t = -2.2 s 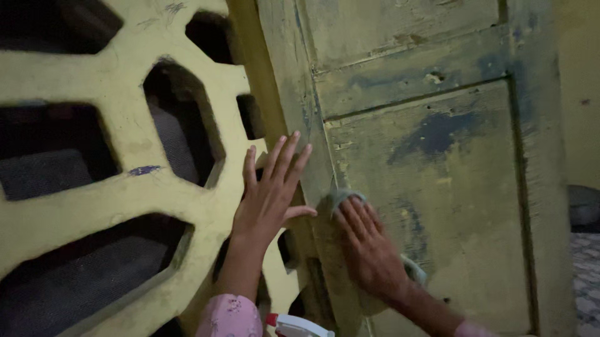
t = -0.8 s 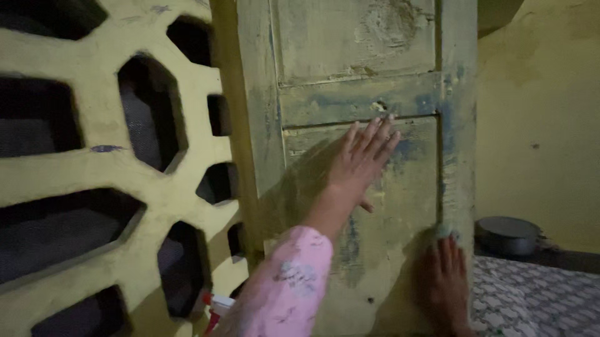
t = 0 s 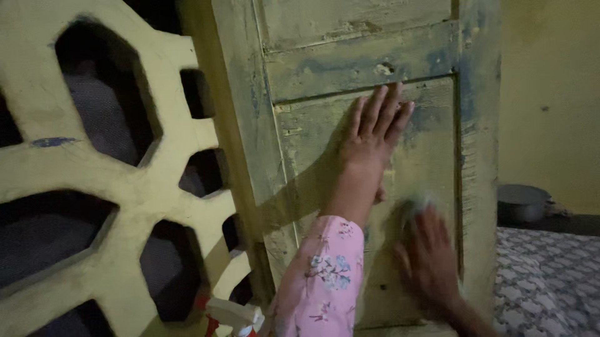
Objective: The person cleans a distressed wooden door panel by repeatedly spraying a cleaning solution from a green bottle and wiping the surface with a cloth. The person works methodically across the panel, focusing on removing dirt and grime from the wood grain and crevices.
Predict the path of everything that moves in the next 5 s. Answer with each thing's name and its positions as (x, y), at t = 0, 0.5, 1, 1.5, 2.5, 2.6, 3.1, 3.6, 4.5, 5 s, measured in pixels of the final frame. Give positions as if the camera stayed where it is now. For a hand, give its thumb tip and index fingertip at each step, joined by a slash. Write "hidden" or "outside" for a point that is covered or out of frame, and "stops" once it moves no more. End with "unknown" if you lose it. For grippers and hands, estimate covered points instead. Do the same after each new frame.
light blue-green cloth: (418, 217) (433, 168) (519, 164) (488, 178) (493, 112) (489, 112) (496, 82) (479, 83) (490, 166) (486, 121)
left hand: (374, 163)/(413, 95) (383, 163)/(413, 101) (374, 164)/(419, 94) (413, 168)/(455, 109) (434, 160)/(464, 113) (418, 175)/(460, 117) (422, 159)/(459, 115) (427, 172)/(452, 128) (415, 170)/(463, 109) (419, 169)/(458, 114)
right hand: (400, 249)/(412, 218) (408, 180)/(427, 154) (497, 182)/(521, 147) (456, 198)/(481, 169) (464, 146)/(479, 107) (474, 142)/(486, 102) (471, 103)/(493, 63) (457, 91)/(472, 51) (471, 189)/(497, 154) (470, 125)/(487, 90)

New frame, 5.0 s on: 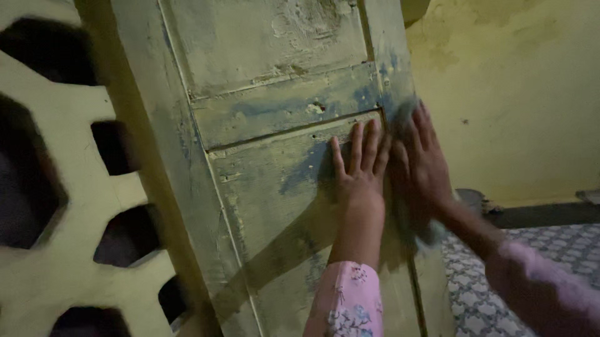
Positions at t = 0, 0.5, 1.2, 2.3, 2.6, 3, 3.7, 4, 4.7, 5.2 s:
light blue-green cloth: (411, 140) (413, 196) (440, 257) (431, 229) (453, 246) (464, 279) (466, 250) (431, 208) (459, 285) (450, 311)
left hand: (359, 192)/(386, 135) (360, 190)/(389, 129) (367, 183)/(395, 132) (366, 182)/(399, 129) (355, 185)/(398, 129) (364, 185)/(398, 127) (360, 191)/(394, 132) (354, 187)/(393, 134) (369, 215)/(406, 156) (431, 260)/(414, 205)
right hand: (398, 146)/(408, 112) (396, 221)/(407, 186) (407, 277)/(435, 243) (411, 243)/(433, 212) (453, 239)/(459, 220) (440, 208)/(455, 194) (478, 181)/(475, 179) (416, 217)/(416, 190) (407, 283)/(440, 253) (415, 322)/(440, 289)

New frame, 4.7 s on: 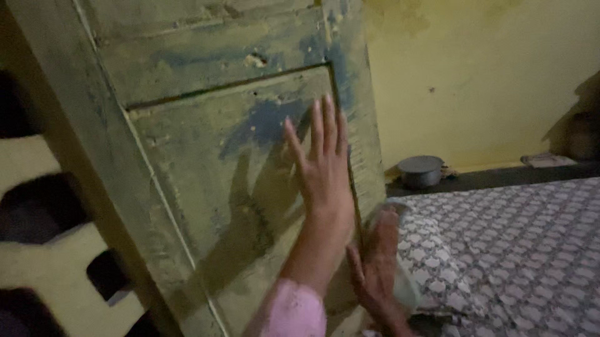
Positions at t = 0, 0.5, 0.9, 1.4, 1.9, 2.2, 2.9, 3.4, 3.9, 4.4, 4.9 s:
light blue-green cloth: (396, 243) (388, 268) (379, 273) (376, 278) (378, 256) (373, 303) (340, 183) (387, 282) (378, 275) (354, 207) (370, 281)
left hand: (305, 178)/(342, 111) (370, 221)/(353, 165) (368, 223)/(355, 169) (366, 226)/(354, 170) (363, 222)/(355, 169) (355, 295)/(353, 266) (348, 214)/(332, 185) (384, 287)/(364, 254) (372, 277)/(363, 243) (354, 233)/(342, 199) (372, 288)/(364, 251)
right hand: (347, 245)/(380, 213) (355, 282)/(381, 248) (355, 301)/(374, 263) (341, 308)/(374, 273) (351, 285)/(372, 248) (375, 278)/(361, 255) (389, 181)/(380, 190) (389, 193)/(377, 191) (386, 187)/(375, 183) (384, 186)/(372, 188) (383, 192)/(379, 191)

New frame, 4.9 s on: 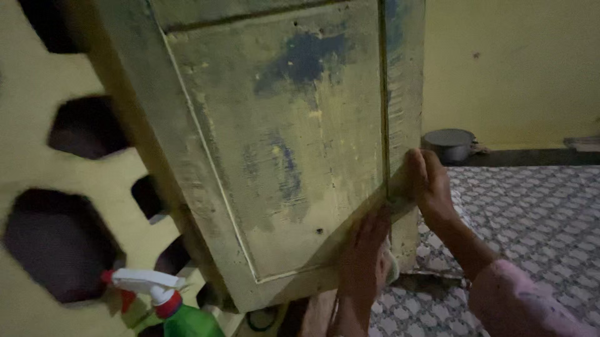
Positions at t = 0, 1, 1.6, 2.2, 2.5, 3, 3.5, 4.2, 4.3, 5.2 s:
light blue-green cloth: (386, 243) (150, 311) outside (293, 283) (299, 278) (276, 281) (242, 281) (278, 284) (277, 285) (229, 283)
green spray bottle: (183, 316) (154, 318) outside (321, 311) (366, 332) outside outside outside outside outside
left hand: (387, 251)/(385, 215) (133, 309)/(133, 283) (99, 331)/(49, 302) (280, 255)/(277, 237) (284, 251)/(279, 242) (262, 252)/(253, 248) (224, 264)/(217, 256) (262, 261)/(256, 251) (260, 263)/(253, 253) (213, 275)/(207, 264)
right hand: (416, 157)/(411, 157) (181, 277)/(178, 255) (95, 331)/(116, 269) (302, 257)/(310, 214) (360, 281)/(360, 255) (324, 303)/(315, 282) (309, 307)/(303, 294) (355, 285)/(346, 262) (349, 278)/(343, 259) (301, 273)/(294, 289)

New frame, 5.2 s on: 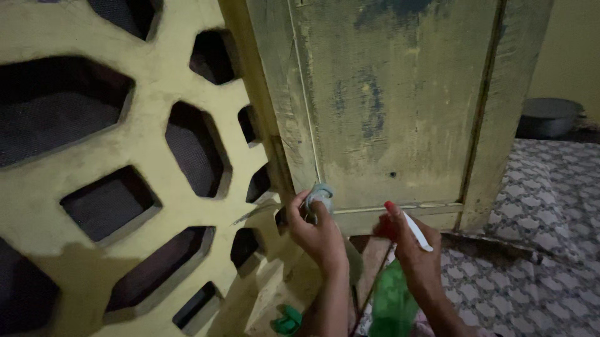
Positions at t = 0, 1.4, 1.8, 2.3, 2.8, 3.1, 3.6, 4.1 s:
light blue-green cloth: (326, 211) (327, 209) (329, 206) (345, 204) (302, 210) (269, 228) (327, 220) (487, 282)
green spray bottle: (396, 290) (420, 292) (437, 295) (467, 294) (420, 286) (394, 285) (423, 285) (531, 317)
left hand: (314, 201)/(307, 192) (318, 198)/(311, 189) (322, 196)/(314, 185) (335, 193)/(328, 185) (294, 206)/(285, 196) (271, 208)/(255, 201) (318, 209)/(311, 200) (472, 241)/(465, 232)
right hand: (395, 210)/(382, 226) (400, 220)/(394, 216) (419, 220)/(415, 222) (462, 217)/(453, 226) (387, 219)/(390, 226) (347, 226)/(354, 234) (405, 222)/(410, 223) (547, 249)/(577, 249)

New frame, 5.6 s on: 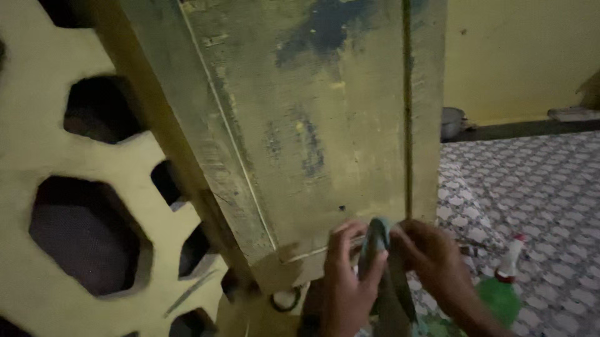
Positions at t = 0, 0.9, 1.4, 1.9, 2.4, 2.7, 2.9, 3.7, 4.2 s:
light blue-green cloth: (384, 262) (304, 243) (283, 224) (299, 263) (264, 222) (283, 269) (260, 241) (299, 255) (358, 234)
left hand: (374, 245)/(356, 222) (253, 261)/(232, 244) (250, 263)/(229, 239) (226, 265)/(226, 242) (220, 262)/(221, 240) (218, 264)/(220, 240) (219, 260)/(219, 238) (240, 263)/(234, 240) (269, 263)/(275, 249)
right hand: (397, 229)/(395, 235) (271, 251)/(270, 241) (257, 227)/(255, 221) (288, 289)/(275, 281) (260, 240)/(250, 224) (288, 298)/(273, 282) (267, 266)/(248, 249) (308, 276)/(302, 266) (356, 238)/(354, 233)

